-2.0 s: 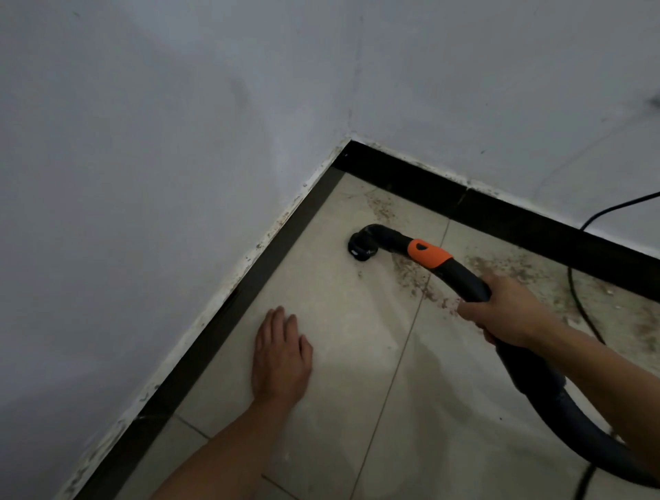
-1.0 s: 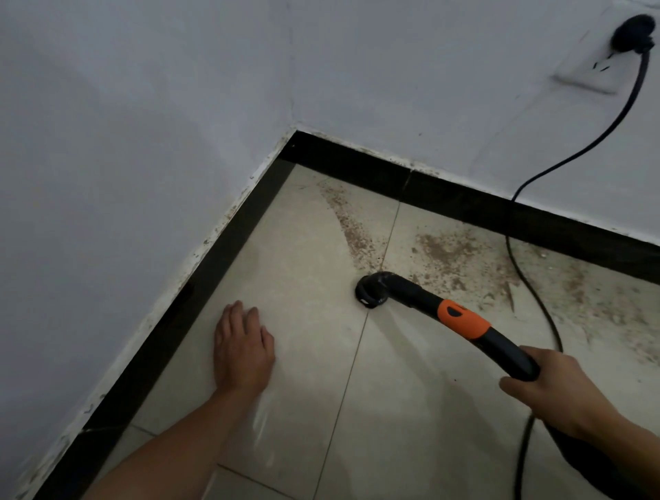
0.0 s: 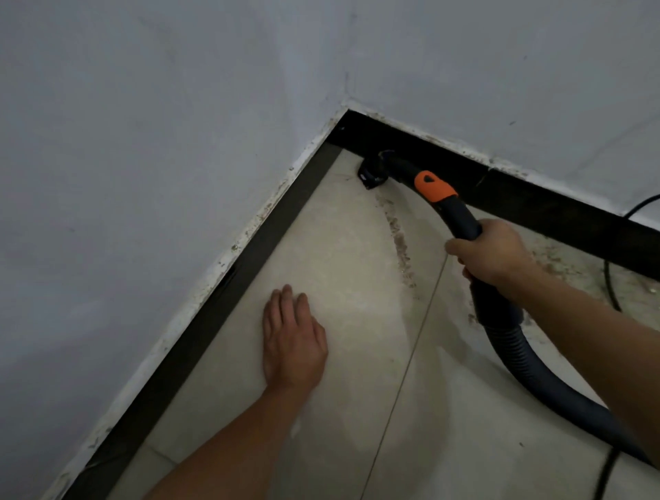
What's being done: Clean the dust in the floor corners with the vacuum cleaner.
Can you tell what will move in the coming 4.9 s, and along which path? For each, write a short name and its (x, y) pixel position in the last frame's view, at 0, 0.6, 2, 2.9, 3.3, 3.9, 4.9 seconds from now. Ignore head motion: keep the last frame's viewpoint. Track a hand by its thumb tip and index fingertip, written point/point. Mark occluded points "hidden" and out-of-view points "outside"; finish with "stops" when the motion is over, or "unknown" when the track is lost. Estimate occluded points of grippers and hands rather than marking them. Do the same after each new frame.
black vacuum hose wand with orange trim: (435, 188) (406, 180) (455, 212) (522, 289) (545, 326) (412, 277) (514, 260)
right hand: (447, 247)/(460, 240) (426, 235)/(442, 225) (474, 277)/(485, 270) (568, 375)/(579, 367) (591, 425)/(600, 411) (449, 336)/(462, 324) (547, 316)/(569, 297)

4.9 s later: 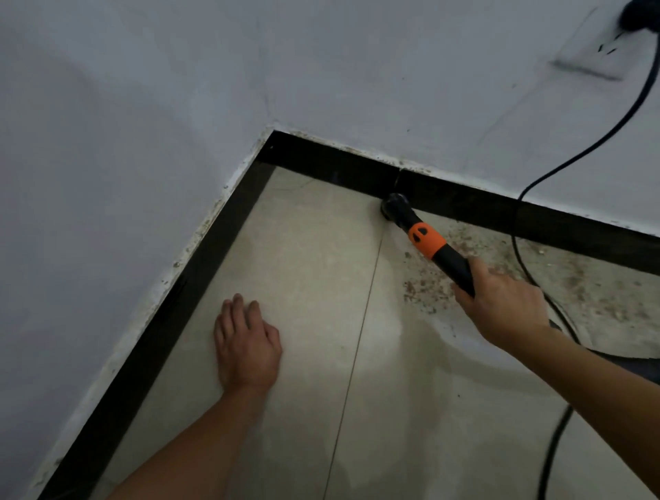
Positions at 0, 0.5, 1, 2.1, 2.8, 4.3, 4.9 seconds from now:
black vacuum hose wand with orange trim: (427, 240) (506, 231) (523, 254) (511, 317) (442, 220) outside (558, 386)
left hand: (262, 327)/(252, 312) (283, 327)/(273, 310) (316, 321)/(303, 304) (318, 323)/(305, 306) (318, 321)/(304, 304) (360, 342)/(354, 321) (365, 340)/(356, 319)
right hand: (458, 281)/(471, 263) (513, 270)/(520, 279) (530, 298)/(534, 311) (512, 377)/(524, 385) (444, 262)/(453, 265) outside (573, 472)/(593, 480)

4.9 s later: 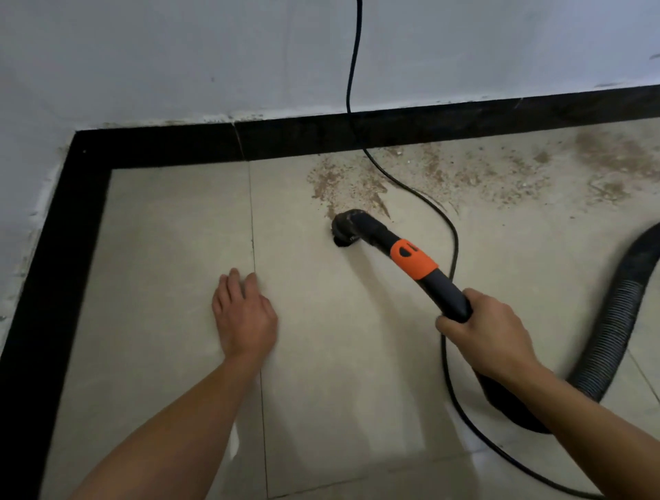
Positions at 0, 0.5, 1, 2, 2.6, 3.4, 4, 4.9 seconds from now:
black vacuum hose wand with orange trim: (414, 260) (374, 167) (374, 181) (372, 172) (318, 179) (475, 251) (437, 216) (397, 166)
left hand: (258, 299)/(249, 285) (257, 299)/(248, 283) (256, 299)/(247, 283) (256, 298)/(248, 282) (255, 300)/(248, 284) (280, 288)/(269, 274) stops
right hand: (441, 320)/(455, 319) (378, 220)/(389, 219) (402, 236)/(409, 233) (378, 224)/(391, 223) (343, 226)/(356, 217) (474, 303)/(491, 319) (435, 264)/(449, 275) (395, 209)/(407, 218)

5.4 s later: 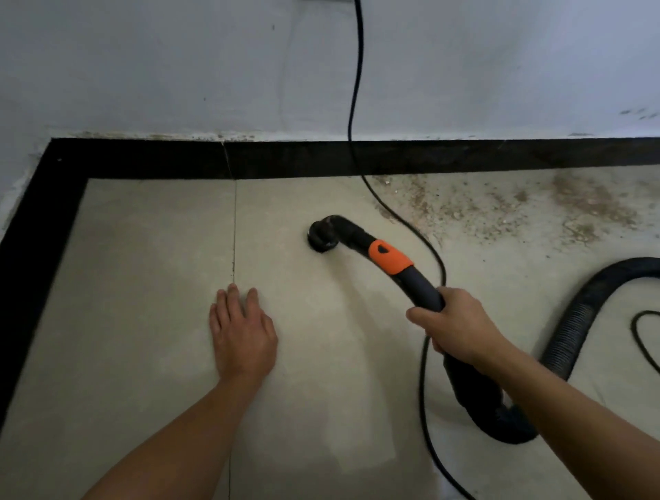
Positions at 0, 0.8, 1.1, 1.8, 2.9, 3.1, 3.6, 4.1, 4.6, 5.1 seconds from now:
black vacuum hose wand with orange trim: (390, 258) (509, 284) (446, 234) (575, 318) (449, 197) (437, 198) (453, 204) (489, 261) (486, 340) (442, 256)
left hand: (259, 314)/(249, 299) (299, 310)/(290, 291) stops
right hand: (411, 316)/(419, 314) (509, 345)/(517, 349) (447, 286)/(455, 289) (562, 383)/(574, 395) (434, 243)/(441, 248) (420, 244)/(426, 248) (446, 254)/(453, 258) (499, 328)/(512, 335) (537, 415)/(546, 414) (455, 319)/(462, 317)

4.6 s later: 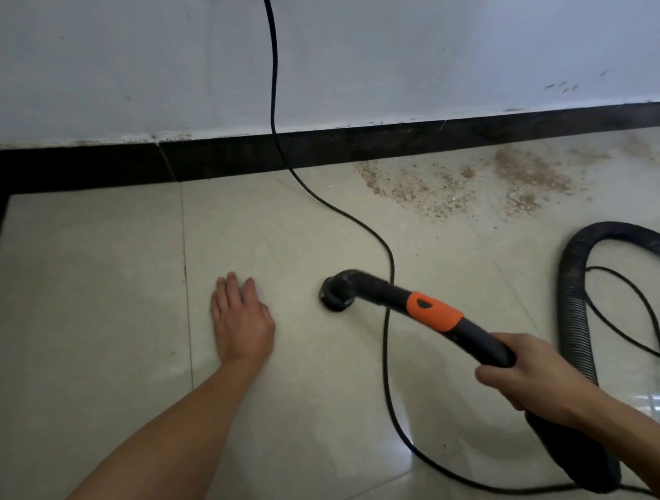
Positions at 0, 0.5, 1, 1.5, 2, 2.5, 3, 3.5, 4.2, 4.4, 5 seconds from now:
black vacuum hose wand with orange trim: (434, 312) (386, 238) (378, 219) (313, 186) (234, 191) (357, 264) (539, 310) (499, 300) (460, 222) (464, 218) (426, 180)
left hand: (253, 309)/(244, 288) (255, 306)/(245, 288) (256, 305)/(246, 287) (257, 305)/(248, 288) (256, 304)/(247, 289) (251, 308)/(244, 291) (299, 307)/(296, 287) (338, 283)/(333, 268) stops
right hand: (483, 375)/(490, 373) (404, 296)/(411, 294) (393, 273)/(401, 276) (331, 237)/(340, 234) (269, 226)/(282, 213) (389, 319)/(398, 313) (548, 388)/(566, 399) (505, 364)/(518, 370) (449, 271)/(458, 276) (450, 264)/(457, 271) (411, 223)/(418, 228)

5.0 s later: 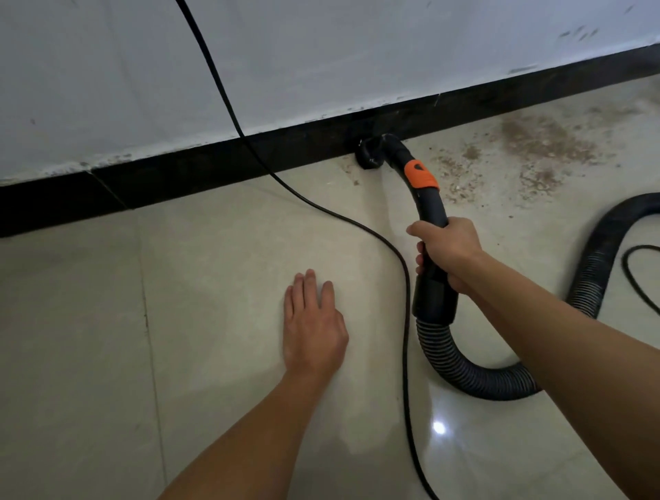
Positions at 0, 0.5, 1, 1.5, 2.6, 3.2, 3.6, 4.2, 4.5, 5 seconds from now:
black vacuum hose wand with orange trim: (421, 175) (427, 192) (414, 227) (629, 370) (525, 234) (478, 185) (461, 165) (470, 225) (549, 259) (522, 240)
left hand: (327, 312)/(321, 292) (327, 312)/(322, 293) (325, 313)/(319, 295) (332, 317)/(322, 296) (381, 291)/(360, 267) stops
right hand: (408, 231)/(416, 234) (430, 254)/(438, 254) (434, 289)/(442, 286) (634, 466)/(657, 479) (515, 297)/(524, 299) (470, 242)/(477, 243) (447, 219)/(453, 220) (492, 293)/(500, 291) (572, 333)/(583, 332) (528, 309)/(541, 311)

